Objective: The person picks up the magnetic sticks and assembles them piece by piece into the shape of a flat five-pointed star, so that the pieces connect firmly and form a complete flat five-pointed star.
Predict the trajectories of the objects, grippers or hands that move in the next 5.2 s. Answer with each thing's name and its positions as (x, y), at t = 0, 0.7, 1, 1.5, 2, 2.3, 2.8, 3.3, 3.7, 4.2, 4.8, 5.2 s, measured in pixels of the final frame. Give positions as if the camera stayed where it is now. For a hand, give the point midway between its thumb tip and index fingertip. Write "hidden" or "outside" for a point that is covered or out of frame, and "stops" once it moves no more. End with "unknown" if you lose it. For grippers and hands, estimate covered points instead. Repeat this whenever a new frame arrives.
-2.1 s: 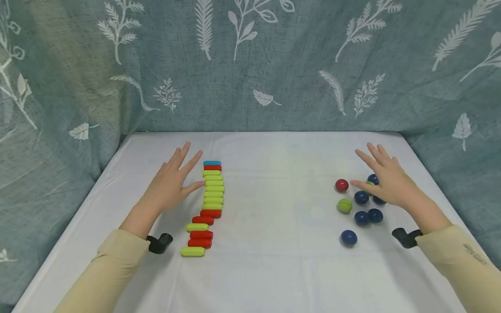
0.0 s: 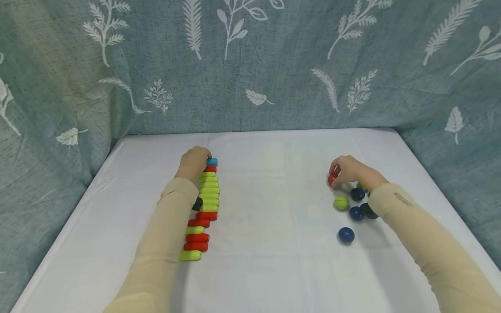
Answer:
light blue magnetic stick: (210, 162) (235, 164) (244, 173) (257, 178) (262, 180) (262, 181) (263, 181) (263, 181) (263, 182) (263, 182) (261, 183) (262, 187)
red magnetic ball: (333, 179) (314, 176) (301, 177) (284, 177) (276, 177) stops
left hand: (201, 160) (226, 164) (234, 170) (247, 176) (252, 179) (253, 178) (253, 178) (252, 179) (253, 180) (252, 180) (242, 171) (204, 160)
right hand: (319, 179) (302, 175) (289, 175) (274, 176) (265, 177) stops

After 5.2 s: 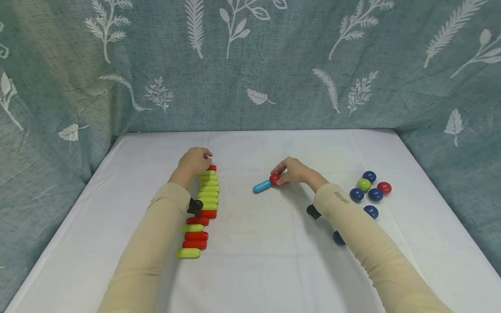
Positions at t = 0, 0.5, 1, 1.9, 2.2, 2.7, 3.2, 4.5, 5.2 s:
light blue magnetic stick: (261, 187) (259, 187) (264, 191) (273, 192) (275, 192) (275, 191) (274, 191) (274, 188) (275, 181)
red magnetic ball: (275, 179) (273, 181) (273, 178) (274, 177) (274, 177) (273, 176) (272, 177) (262, 179) (260, 180)
red magnetic stick: (211, 168) (208, 168) (208, 168) (247, 173) (257, 176) (259, 178) (261, 178) (253, 192) (257, 195)
left hand: (204, 159) (194, 166) (195, 166) (233, 171) (242, 174) (245, 177) (250, 176) (253, 176) (254, 176)
right hand: (264, 178) (262, 179) (261, 177) (265, 175) (264, 175) (263, 175) (263, 175) (282, 171) (317, 198)

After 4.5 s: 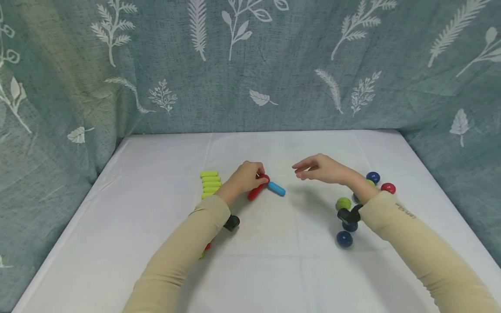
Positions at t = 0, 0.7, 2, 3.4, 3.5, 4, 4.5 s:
light blue magnetic stick: (276, 189) (278, 182) (270, 180) stops
red magnetic ball: (265, 180) (263, 180) (255, 179) stops
dark blue magnetic ball: (344, 239) (344, 239) (340, 238) (294, 189) (290, 185) (284, 180) (282, 177)
right hand: (285, 172) (319, 199) (324, 237) (282, 187) (280, 182) (274, 177) (275, 171)

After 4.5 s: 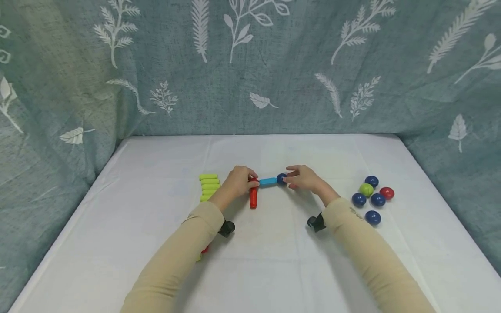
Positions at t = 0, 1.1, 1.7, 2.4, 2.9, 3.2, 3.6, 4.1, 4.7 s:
light blue magnetic stick: (268, 183) (261, 185) (261, 185) (260, 193) stops
red magnetic ball: (254, 183) (258, 199) (260, 202) (261, 208) stops
red magnetic stick: (253, 198) (273, 203) (275, 201) (276, 204) (276, 206) stops
dark blue magnetic ball: (282, 179) (264, 174) (262, 174) (260, 180) stops
lime green magnetic stick: (208, 177) (208, 177) (208, 177) (208, 177) (209, 175) (213, 166) (244, 158) (270, 171) (269, 176)
left hand: (248, 180) (250, 195) (252, 195) (204, 170) (199, 171) (203, 164) (233, 159) (258, 170) (259, 174)
right hand: (275, 173) (269, 193) (270, 199) (270, 201) (271, 203) stops

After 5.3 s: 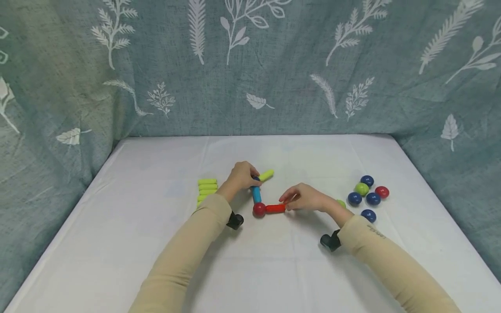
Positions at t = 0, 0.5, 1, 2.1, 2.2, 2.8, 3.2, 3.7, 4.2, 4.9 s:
light blue magnetic stick: (257, 195) (254, 194) (255, 194) (255, 193) (255, 194) (254, 198) (255, 198) (255, 198) (259, 203) (270, 207)
red magnetic ball: (259, 210) (256, 209) (256, 208) (257, 208) (257, 208) (255, 214) (256, 213) (256, 213) (264, 217) (285, 211)
red magnetic stick: (276, 209) (273, 208) (273, 209) (273, 208) (273, 209) (272, 215) (273, 215) (273, 214) (280, 214) (286, 202)
dark blue magnetic ball: (256, 180) (255, 179) (255, 179) (254, 178) (254, 178) (255, 183) (255, 183) (254, 182) (254, 188) (257, 198)
lime green magnetic stick: (266, 176) (265, 175) (265, 174) (264, 174) (264, 174) (267, 178) (267, 181) (266, 181) (263, 181) (256, 186)
lime green magnetic ball: (341, 205) (341, 205) (341, 205) (316, 196) (308, 192) (281, 174) (280, 175) (279, 175) (272, 172) (256, 174)
left hand: (251, 179) (249, 178) (249, 178) (249, 177) (249, 177) (250, 182) (250, 182) (249, 182) (248, 187) (247, 199)
right hand: (273, 203) (300, 189) (321, 198) (302, 190) (294, 187) (271, 170) (270, 172) (270, 171) (262, 203) (271, 210)

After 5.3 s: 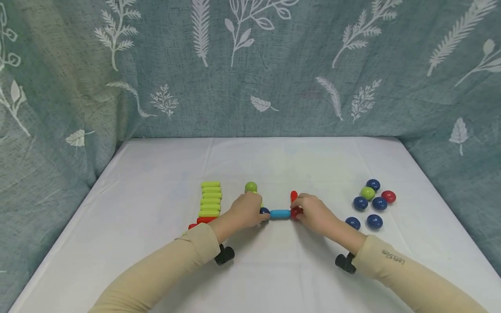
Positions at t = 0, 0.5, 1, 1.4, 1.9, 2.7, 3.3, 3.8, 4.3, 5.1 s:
lime green magnetic stick: (211, 184) (211, 184) (212, 184) (220, 174) (257, 175) (264, 180) stops
dark blue magnetic ball: (352, 223) (352, 223) (352, 223) (352, 223) (352, 223) (352, 223) (352, 223) (352, 223) (345, 223) (304, 183)
left hand: (253, 214) (235, 197) (201, 181) (210, 172) (246, 174) (251, 182) stops
right hand: (283, 210) (283, 210) (284, 211) (284, 212) (284, 213) (284, 213) (297, 209) (328, 218) (329, 219) (291, 178)

